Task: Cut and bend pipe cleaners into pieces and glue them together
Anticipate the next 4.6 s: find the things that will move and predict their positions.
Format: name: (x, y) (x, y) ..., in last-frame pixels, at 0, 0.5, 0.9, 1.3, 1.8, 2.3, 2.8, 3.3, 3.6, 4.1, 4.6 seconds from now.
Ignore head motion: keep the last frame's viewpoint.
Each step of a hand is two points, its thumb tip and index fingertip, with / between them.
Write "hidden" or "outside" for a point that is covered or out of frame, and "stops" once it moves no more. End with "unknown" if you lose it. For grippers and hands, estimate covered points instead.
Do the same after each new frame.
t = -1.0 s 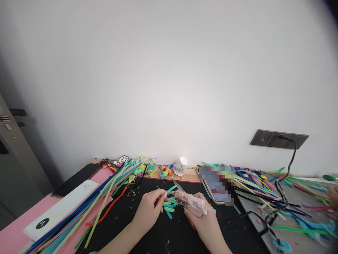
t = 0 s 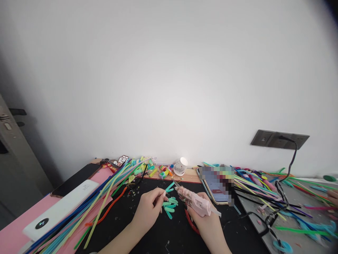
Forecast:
right hand: (190, 205)/(194, 204) (190, 205)/(194, 204) (189, 206)/(194, 204) (187, 208)/(193, 206) (189, 207)/(193, 205) (186, 210)/(192, 207) (186, 211)/(191, 208) (188, 209)/(192, 206) (186, 210)/(191, 207) (188, 207)/(193, 204) (190, 206)/(194, 205)

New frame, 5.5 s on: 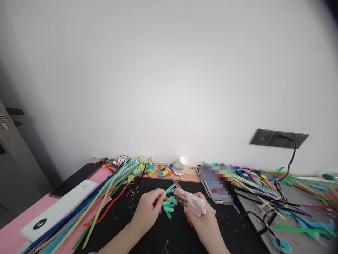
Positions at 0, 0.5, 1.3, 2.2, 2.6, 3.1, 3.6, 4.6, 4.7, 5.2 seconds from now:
pink hot glue gun: (192, 202) (192, 202) (194, 200) (194, 198) (196, 198) (194, 197) (199, 197) stops
folded teal pipe cleaner piece: (170, 189) (170, 190) (170, 189) (168, 187) (169, 188) (170, 190) (177, 206) stops
left hand: (164, 194)/(167, 202) (164, 195)/(167, 202) (163, 193)/(167, 199) (162, 192)/(165, 197) (164, 193)/(166, 199) (165, 194)/(168, 202) (174, 206)/(174, 216) (173, 207)/(174, 216) (173, 207)/(173, 216) (174, 211)/(177, 210)
right hand: (188, 207)/(192, 205) (187, 209)/(192, 205) (191, 205)/(192, 201) (202, 208)/(199, 197) (203, 206)/(200, 199) (196, 206)/(197, 189) (185, 209)/(178, 201) (187, 209)/(179, 203) stops

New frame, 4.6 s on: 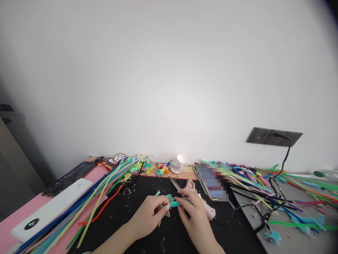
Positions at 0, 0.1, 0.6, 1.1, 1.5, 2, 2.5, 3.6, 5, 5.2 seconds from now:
left hand: (169, 204)/(170, 213) (169, 205)/(169, 213) (169, 208)/(173, 207) stops

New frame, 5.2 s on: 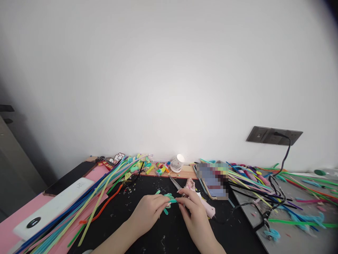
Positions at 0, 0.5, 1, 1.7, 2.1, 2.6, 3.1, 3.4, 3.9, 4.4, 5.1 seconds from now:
folded teal pipe cleaner piece: (172, 201) (166, 189) (155, 189) stops
folded mint green pipe cleaner piece: hidden hidden (161, 200) (167, 205) (171, 207) (172, 205) (171, 204) (172, 205) stops
left hand: (168, 202)/(172, 205) (161, 192)/(164, 194) (151, 188)/(154, 185) (164, 198)/(165, 202) (171, 206)/(173, 208) (168, 207)/(172, 207) (173, 206)/(168, 213) (172, 206)/(169, 212) (171, 201)/(170, 211) (169, 201)/(169, 211) (172, 206)/(175, 215)
right hand: (183, 204)/(175, 201) (189, 199)/(184, 190) (193, 196)/(188, 191) (184, 203)/(178, 196) (179, 209)/(173, 213) (176, 210)/(170, 212) (178, 204)/(172, 204) (178, 206)/(173, 205) (178, 207)/(174, 207) (176, 205)/(176, 210) (178, 202)/(179, 208)

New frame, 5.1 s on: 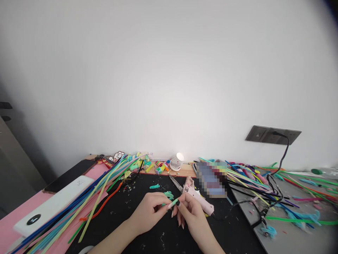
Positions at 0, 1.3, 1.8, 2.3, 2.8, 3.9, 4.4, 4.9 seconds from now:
pink hot glue gun: (194, 194) (194, 194) (191, 193) (195, 188) (184, 195) (185, 193) stops
folded mint green pipe cleaner piece: (174, 202) (173, 205) (165, 185) stops
left hand: (171, 204)/(174, 213) (170, 203)/(171, 210) (159, 187)/(160, 196) stops
right hand: (177, 199)/(178, 205) (179, 201)/(181, 213) (200, 203)/(197, 191) (193, 194)/(191, 188) (182, 202)/(182, 212) unknown

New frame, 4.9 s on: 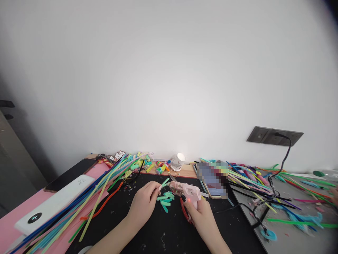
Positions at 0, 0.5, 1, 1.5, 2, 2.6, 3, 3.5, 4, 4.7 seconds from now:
folded mint green pipe cleaner piece: (165, 183) (164, 183) (164, 183) (164, 183) (163, 182) (164, 182) (174, 197) (176, 202) stops
left hand: (158, 187)/(160, 195) (158, 187)/(160, 195) (158, 187)/(160, 195) (157, 187)/(160, 195) (156, 187)/(159, 194) (159, 185)/(160, 192) (168, 196)/(169, 205) (170, 200)/(171, 210) stops
right hand: (185, 197)/(184, 202) (186, 198)/(190, 209) (186, 197)/(189, 208) (187, 197)/(188, 207) (188, 196)/(186, 198) (194, 203)/(191, 188) (187, 203)/(182, 188) (185, 205)/(177, 197) (184, 205)/(178, 203) (183, 205)/(178, 205)

